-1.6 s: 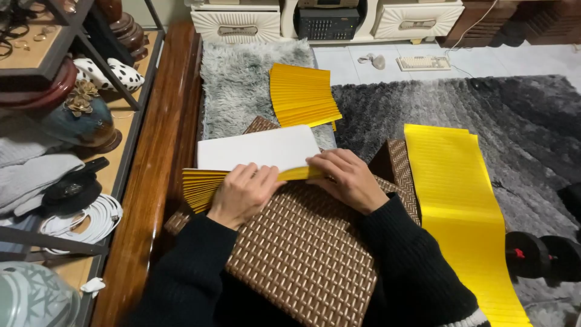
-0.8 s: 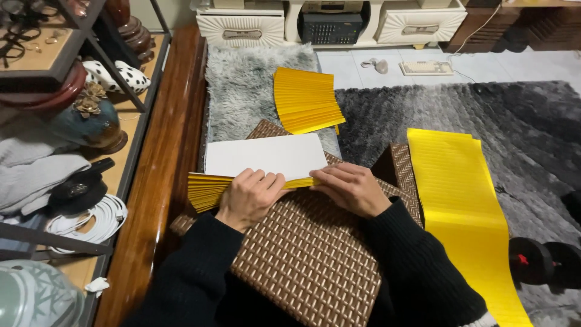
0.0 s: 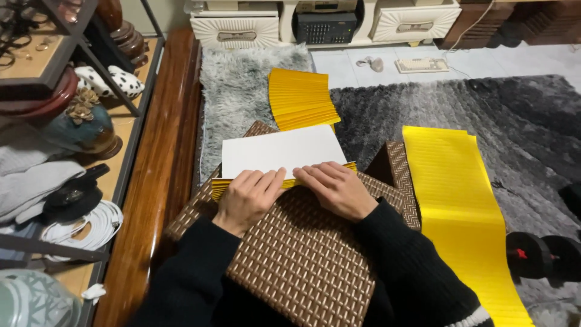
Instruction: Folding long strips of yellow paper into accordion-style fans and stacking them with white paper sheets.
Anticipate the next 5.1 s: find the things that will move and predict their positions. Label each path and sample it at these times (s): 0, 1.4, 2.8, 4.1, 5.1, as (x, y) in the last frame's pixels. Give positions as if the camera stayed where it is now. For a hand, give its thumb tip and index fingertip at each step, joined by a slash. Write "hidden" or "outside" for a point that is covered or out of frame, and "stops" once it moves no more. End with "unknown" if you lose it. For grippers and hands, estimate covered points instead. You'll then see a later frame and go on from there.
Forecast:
yellow and white pleated paper sheet: (281, 162) (320, 130) (286, 175) (281, 157) (277, 161)
left hand: (287, 187)/(284, 171) (260, 171)/(256, 158) (288, 221)/(278, 204) (273, 186)/(267, 180) (285, 191)/(272, 174)
right hand: (309, 184)/(299, 174) (314, 172)/(312, 165) (316, 207)/(318, 207) (300, 184)/(297, 178) (296, 186)/(287, 168)

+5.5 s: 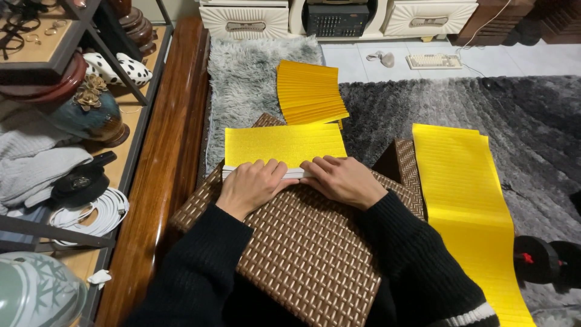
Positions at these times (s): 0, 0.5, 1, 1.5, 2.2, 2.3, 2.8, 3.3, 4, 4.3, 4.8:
yellow and white pleated paper sheet: (285, 153) (283, 154) (274, 150) (262, 151) (267, 152) (266, 152) (271, 155) (291, 148) (309, 151) (316, 152) (316, 154)
left hand: (294, 183)/(276, 173) (299, 181)/(296, 165) (285, 171)/(281, 156) (286, 168)/(276, 158) (291, 174)/(283, 164) (289, 173)/(282, 163) (299, 176)/(293, 164) (289, 175)/(285, 153) (294, 177)/(289, 158) (301, 182)/(297, 163) (298, 182)/(299, 165)
right hand: (305, 180)/(304, 167) (306, 180)/(308, 170) (313, 169)/(312, 157) (323, 166)/(315, 150) (322, 168)/(318, 160) (321, 168)/(317, 160) (323, 171)/(313, 165) (336, 165)/(322, 154) (322, 172)/(315, 157) (309, 178)/(306, 164) (310, 176)/(308, 169)

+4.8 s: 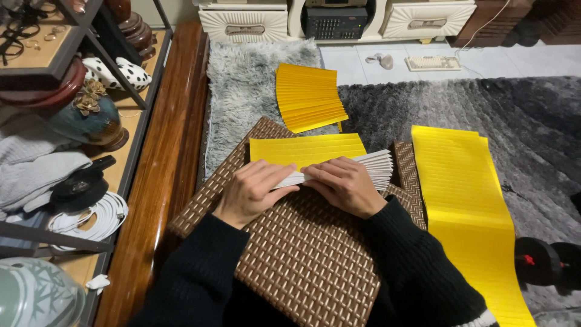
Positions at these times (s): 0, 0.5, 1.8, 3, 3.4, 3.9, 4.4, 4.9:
yellow and white pleated paper sheet: (313, 158) (318, 158) (323, 154) (291, 100) (254, 159) (292, 177) stops
left hand: (295, 186)/(296, 169) (283, 184)/(283, 170) (292, 186)/(299, 171) (307, 183)/(302, 167) (314, 199)/(310, 178) (294, 214)/(290, 191) (298, 225)/(277, 209) (297, 216)/(293, 204)
right hand: (308, 181)/(305, 174) (315, 178)/(311, 169) (308, 180)/(305, 172) (297, 175)/(319, 155) (317, 174)/(313, 163) (323, 212)/(324, 204) (323, 219)/(323, 207) (322, 219)/(322, 206)

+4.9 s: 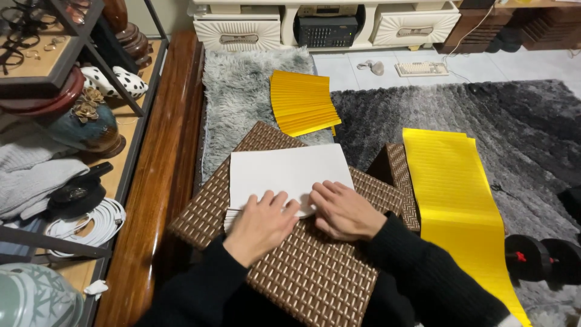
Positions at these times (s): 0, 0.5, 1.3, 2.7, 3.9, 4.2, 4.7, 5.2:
yellow and white pleated paper sheet: (290, 180) (291, 178) (291, 178) (285, 161) (265, 160) (259, 158) (263, 161) (282, 153)
left hand: (294, 217)/(290, 205) (302, 219)/(292, 206) (291, 218)/(261, 209) (288, 186)/(280, 171) (291, 175)/(285, 168) (287, 174)/(278, 166) (293, 178)/(286, 169) (275, 177)/(274, 153)
right hand: (318, 219)/(318, 206) (305, 217)/(313, 209) (304, 213)/(323, 201) (300, 187)/(296, 170) (302, 175)/(299, 163) (318, 166)/(312, 159) (311, 172)/(307, 164) (316, 163)/(317, 157)

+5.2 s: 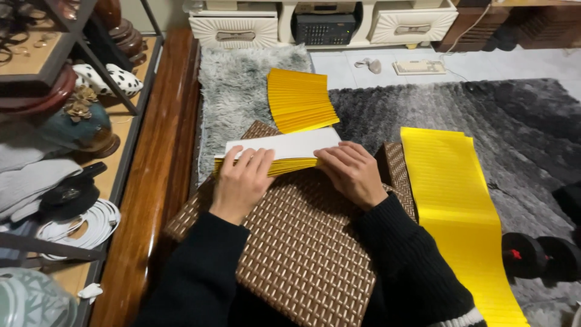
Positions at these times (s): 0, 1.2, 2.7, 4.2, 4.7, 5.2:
yellow and white pleated paper sheet: (281, 153) (310, 159) (328, 120) (286, 162) stops
left hand: (274, 176)/(273, 152) (287, 181)/(287, 161) (272, 166)/(270, 157) (295, 200)/(270, 184) (292, 195)/(266, 180) (279, 197)/(246, 184)
right hand: (316, 163)/(317, 157) (318, 171)/(313, 160) (319, 163)/(325, 150) (309, 194)/(311, 181) (308, 188)/(311, 180) (307, 192)/(318, 180)

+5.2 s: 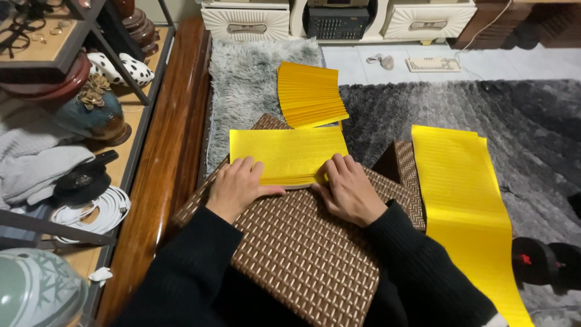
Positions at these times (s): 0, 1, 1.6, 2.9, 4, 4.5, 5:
left hand: (286, 193)/(253, 178) (286, 183)/(275, 171) (294, 196)/(282, 174) (295, 195)/(288, 179) (295, 194)/(289, 189) (292, 193)/(286, 186) (302, 193)/(293, 188)
right hand: (313, 189)/(325, 178) (313, 180)/(320, 176) (308, 191)/(304, 170) (306, 193)/(306, 177) (303, 196)/(313, 192) (308, 193)/(309, 181) (314, 193)/(311, 178)

